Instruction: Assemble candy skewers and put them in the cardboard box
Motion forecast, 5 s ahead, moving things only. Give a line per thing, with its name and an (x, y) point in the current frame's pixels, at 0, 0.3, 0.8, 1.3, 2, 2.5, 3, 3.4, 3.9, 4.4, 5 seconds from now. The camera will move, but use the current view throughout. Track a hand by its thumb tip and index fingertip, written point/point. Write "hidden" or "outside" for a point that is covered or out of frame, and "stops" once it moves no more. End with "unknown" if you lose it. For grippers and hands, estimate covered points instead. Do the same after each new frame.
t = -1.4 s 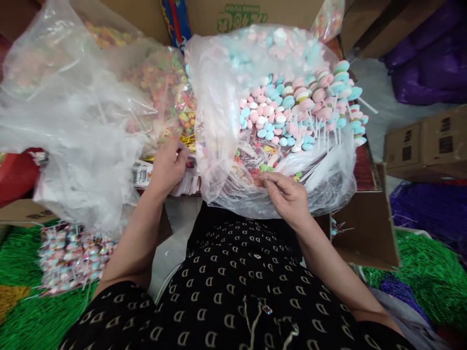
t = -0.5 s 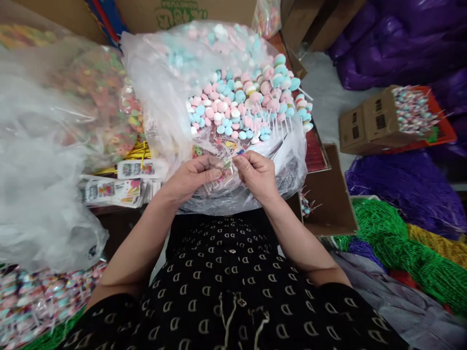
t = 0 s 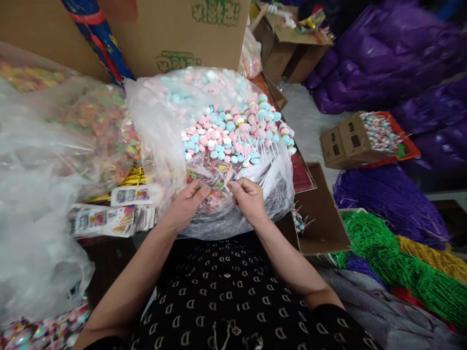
printed clear candy wrapper: (215, 189) (211, 188) (210, 178) (198, 172) (192, 170) (207, 177) (211, 184) (215, 186) (220, 192) (219, 169) (218, 171)
pink and blue candy skewer: hidden hidden hidden hidden (258, 130) (246, 175) (252, 188) (241, 191) (240, 196) (232, 186) (228, 189)
left hand: (212, 187)/(206, 195) (209, 182)/(205, 187) (207, 175)/(200, 184) (192, 167)/(189, 182) (183, 160)/(183, 180) (199, 169)/(192, 186) (206, 179)/(200, 191) (213, 182)/(205, 192) (220, 187)/(209, 195) (209, 168)/(217, 153) (232, 182)/(229, 177)
right hand: (226, 180)/(233, 195) (222, 178)/(228, 187) (218, 160)/(236, 181) (253, 116)/(257, 117) (269, 150)/(265, 152) (282, 189)/(273, 187) (289, 195)/(282, 193) (274, 206)/(265, 203) (270, 206)/(261, 206) (256, 207)/(246, 205) (245, 210)/(234, 214)

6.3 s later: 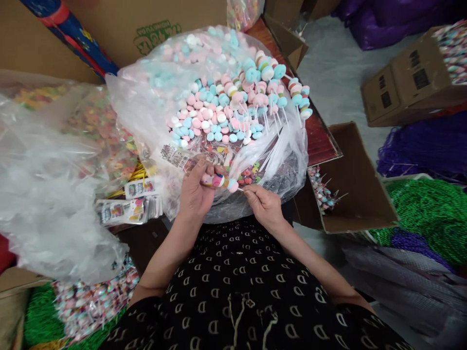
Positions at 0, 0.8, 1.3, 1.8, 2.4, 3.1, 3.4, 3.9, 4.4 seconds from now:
printed clear candy wrapper: (193, 168) (200, 166) (207, 171) (218, 156) (219, 162) (233, 175) (219, 168) (99, 161) (55, 189)
pink and blue candy skewer: (217, 180) (203, 169) (209, 171) (219, 156) (216, 158) (233, 176) (219, 169) (101, 163) (57, 190)
left hand: (205, 155)/(205, 162) (233, 178)/(229, 174) (232, 170)/(229, 182) (240, 183)/(238, 190) (225, 174)/(234, 171) (236, 203)/(232, 223) (216, 199)/(223, 208) (117, 185)/(134, 190) (76, 197)/(92, 208)
right hand: (244, 192)/(240, 194) (234, 192)/(229, 197) (235, 194)/(231, 198) (246, 189)/(238, 190) (243, 192)/(233, 182) (246, 188)/(234, 172) (210, 186)/(208, 178) (132, 177)/(131, 173) (148, 178)/(155, 181)

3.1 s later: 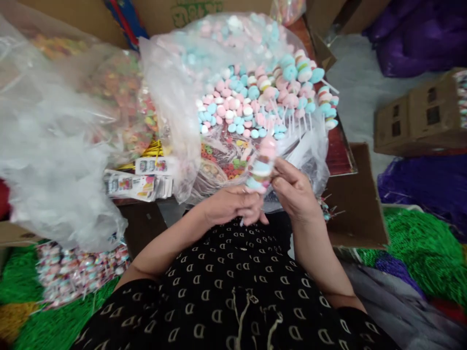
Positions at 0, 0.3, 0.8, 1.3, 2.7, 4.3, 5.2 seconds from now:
printed clear candy wrapper: (261, 167) (254, 156) (124, 126) (68, 147) hidden (223, 141) (231, 174)
pink and blue candy skewer: (261, 168) (253, 157) (126, 129) (70, 148) hidden (222, 142) (231, 174)
gold twist tie: hidden hidden hidden hidden (187, 158) (221, 162) (235, 146)
left hand: (266, 194)/(251, 214) (247, 187)/(244, 199) (139, 155)/(152, 164) (88, 160)/(103, 175) unknown
right hand: (273, 182)/(257, 165) (243, 173)/(235, 166) (156, 150)/(153, 146) (159, 157)/(165, 161) (196, 165)/(195, 161) (223, 163)/(223, 173) (236, 150)/(235, 159)

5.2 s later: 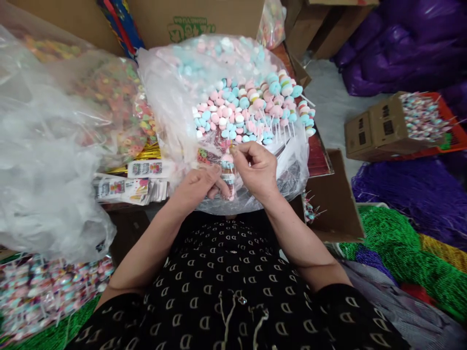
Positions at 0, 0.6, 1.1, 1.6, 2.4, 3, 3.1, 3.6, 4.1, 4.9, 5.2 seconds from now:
printed clear candy wrapper: (228, 173) (228, 186) (345, 204) hidden hidden hidden hidden hidden hidden hidden hidden
pink and blue candy skewer: (228, 173) (231, 185) (344, 205) hidden hidden hidden hidden hidden hidden hidden hidden
printed clear candy wrapper: hidden hidden hidden hidden (141, 188) (195, 166) (205, 168) (234, 169) (241, 171) (233, 161) (234, 154)
left hand: (215, 159)/(222, 191) (241, 187)/(250, 175) (238, 169)/(240, 151) unknown
right hand: (232, 152)/(231, 160) (248, 171)/(245, 176) (341, 210)/(337, 213) (342, 196)/(349, 192) (259, 183)/(254, 184) (211, 160)/(207, 147) (225, 150)/(213, 147) (242, 166)/(244, 172) (257, 164)/(256, 177) (245, 152)/(243, 161) (257, 139)/(259, 168)

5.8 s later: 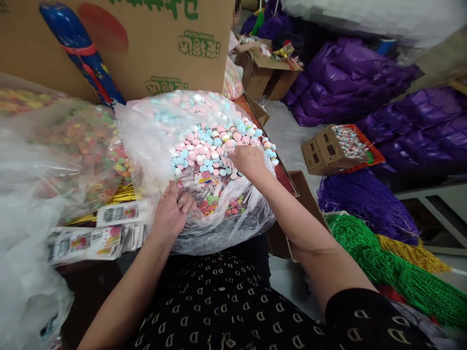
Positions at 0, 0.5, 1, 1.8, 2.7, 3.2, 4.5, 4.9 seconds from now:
printed clear candy wrapper: (197, 185) (187, 186) (200, 192) (217, 204) (214, 197) (214, 192) (208, 194) (213, 186)
pink candy skewer: (232, 144) (233, 159) (238, 194) (232, 208) (224, 206) (223, 201) (209, 198) (214, 187)
left hand: (175, 173)/(177, 195) (164, 171)/(173, 195) (183, 174)/(182, 197) (209, 192)/(203, 198) (219, 183)/(221, 187) (225, 192)/(222, 185) (212, 183)/(213, 181) (242, 209)/(237, 208)
right hand: (233, 153)/(236, 154) (246, 180)/(244, 187) (260, 204)/(255, 207) (255, 218)/(252, 222) (242, 220)/(232, 224) (234, 220)/(231, 217) (232, 219)/(225, 217) (233, 216)/(229, 231)

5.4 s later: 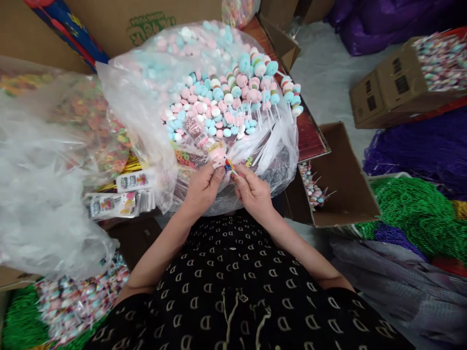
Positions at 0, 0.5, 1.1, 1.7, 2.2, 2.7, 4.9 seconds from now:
printed clear candy wrapper: (207, 145) (206, 147) (175, 150) (180, 151) (49, 173) (58, 172) (194, 143)
pink candy skewer: (207, 145) (205, 146) (177, 152) (180, 151) (51, 174) (60, 173) (194, 144)
gold twist tie: hidden hidden hidden hidden hidden (141, 156) (196, 164)
left hand: (227, 168)/(227, 174) (210, 165)/(219, 162) (206, 165)/(210, 184) (178, 176)/(187, 178) (73, 180)/(93, 191) (79, 178)/(96, 190) (194, 159)/(197, 175)
right hand: (234, 176)/(226, 173) (231, 177)/(223, 166) (227, 173)/(218, 169) (158, 166)/(168, 151) (145, 164)/(149, 167) (147, 155)/(150, 160) (201, 166)/(196, 171)

